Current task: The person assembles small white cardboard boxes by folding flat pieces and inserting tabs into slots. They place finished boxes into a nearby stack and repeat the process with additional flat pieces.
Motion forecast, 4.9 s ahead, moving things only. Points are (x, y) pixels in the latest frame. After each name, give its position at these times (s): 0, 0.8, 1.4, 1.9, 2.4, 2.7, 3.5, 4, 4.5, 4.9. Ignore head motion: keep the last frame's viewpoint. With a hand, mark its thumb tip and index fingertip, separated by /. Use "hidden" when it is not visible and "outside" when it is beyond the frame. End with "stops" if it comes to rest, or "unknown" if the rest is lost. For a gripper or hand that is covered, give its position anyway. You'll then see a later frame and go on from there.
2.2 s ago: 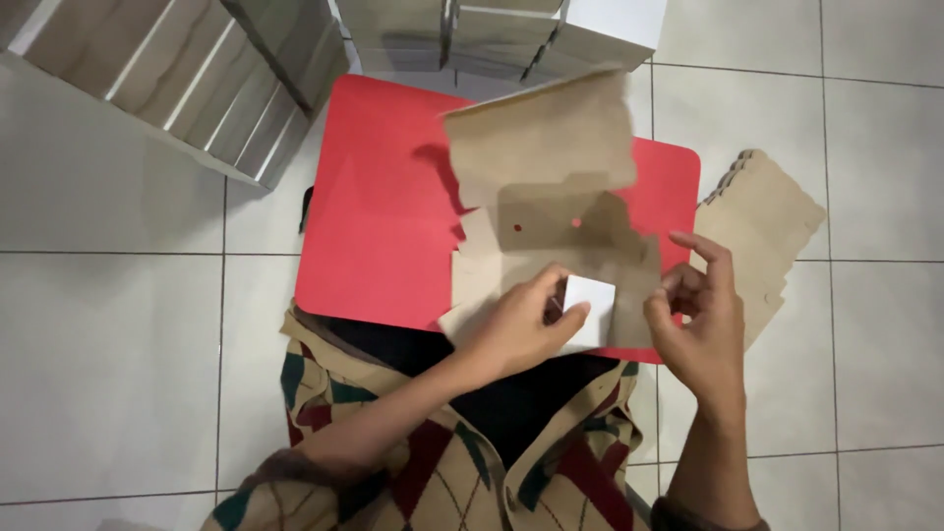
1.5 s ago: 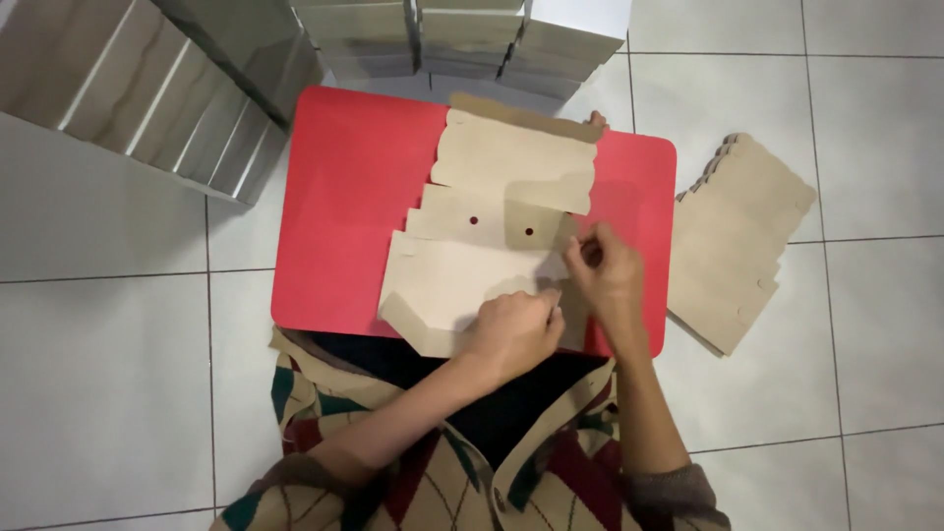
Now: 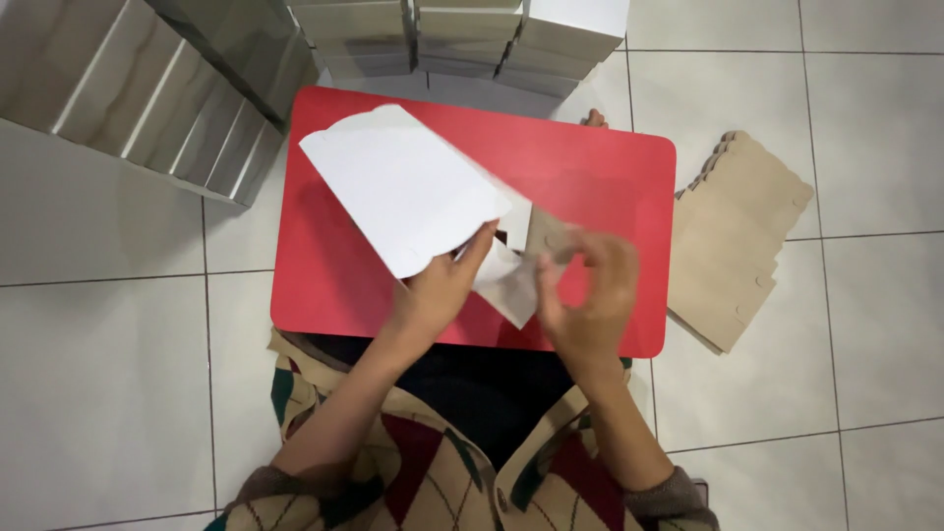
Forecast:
white and brown cardboard box: (440, 209) (431, 182) (427, 188) (427, 189) (422, 191) (419, 183) (443, 167) (396, 207) stops
left hand: (497, 230)/(468, 205) (475, 199)/(468, 193) (481, 208)/(485, 213) (473, 197)/(487, 215) (474, 202)/(476, 200) (493, 219)/(473, 191) (470, 269)/(471, 235) (478, 238)/(472, 241) (478, 236)/(470, 230) (468, 242)/(470, 236)
right hand: (545, 253)/(570, 231) (522, 222)/(530, 227) (496, 216)/(498, 223) (495, 211)/(493, 220) (492, 211)/(498, 203) (508, 216)/(502, 222) (477, 254)/(560, 185) (495, 243)/(501, 242) (484, 233)/(487, 233) (477, 242)/(489, 237)

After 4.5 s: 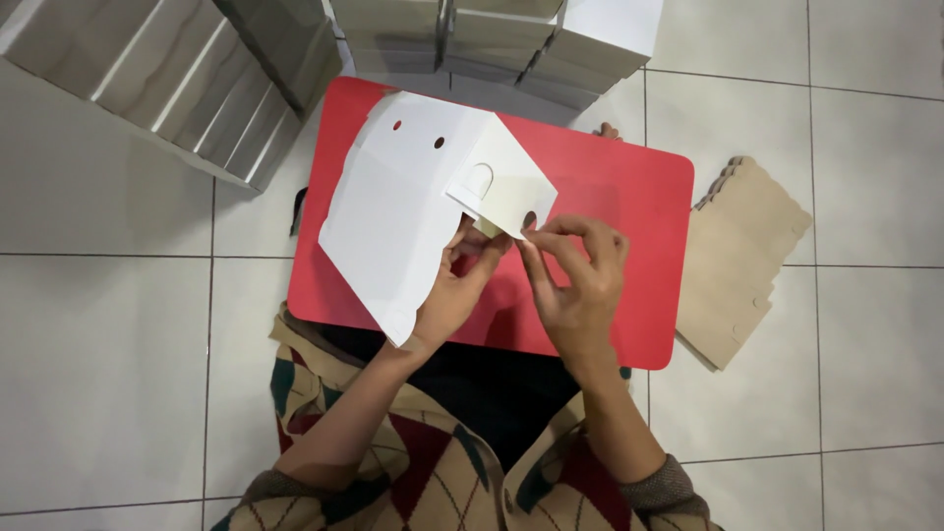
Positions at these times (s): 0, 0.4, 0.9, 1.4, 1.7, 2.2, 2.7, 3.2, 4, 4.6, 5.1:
white and brown cardboard box: (431, 204) (432, 205) (455, 191) (451, 228) (447, 210) (443, 204) (433, 186) (422, 188) (422, 198) (425, 200) (418, 195)
left hand: (515, 238)/(507, 232) (504, 243)/(506, 238) (501, 227)/(504, 208) (532, 300)/(486, 221) (517, 260)/(498, 244) (484, 250)/(471, 242) (481, 237)/(466, 233) (478, 229)/(479, 223) (486, 238)/(484, 227) stops
right hand: (522, 237)/(525, 236) (514, 245)/(529, 241) (492, 285)/(564, 235) (497, 303)/(578, 229) (536, 280)/(573, 230) (554, 260)/(554, 243) (533, 263)/(541, 254) (500, 240)/(502, 244) (505, 236)/(506, 245) (504, 238)/(505, 246) (489, 244)/(497, 236)

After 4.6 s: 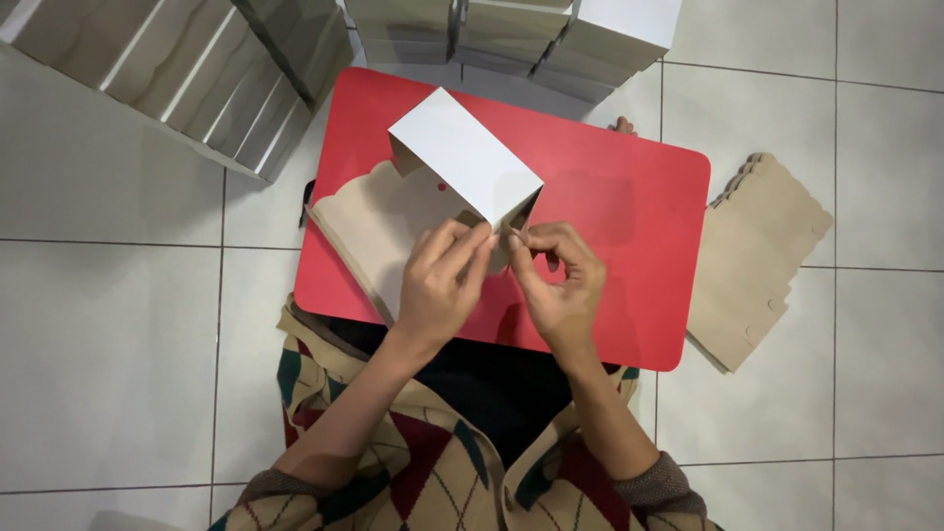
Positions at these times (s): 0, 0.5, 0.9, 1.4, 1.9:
white and brown cardboard box: (432, 193) (426, 188) (443, 190) (414, 209) (406, 222)
left hand: (494, 239)/(494, 223) (489, 237)/(489, 220) (493, 243)/(494, 221) (477, 267)/(471, 231) (464, 253)/(458, 244)
right hand: (512, 234)/(514, 242) (498, 239)/(505, 231) (486, 248)/(530, 232) (480, 271)/(529, 242) (482, 266)/(498, 249)

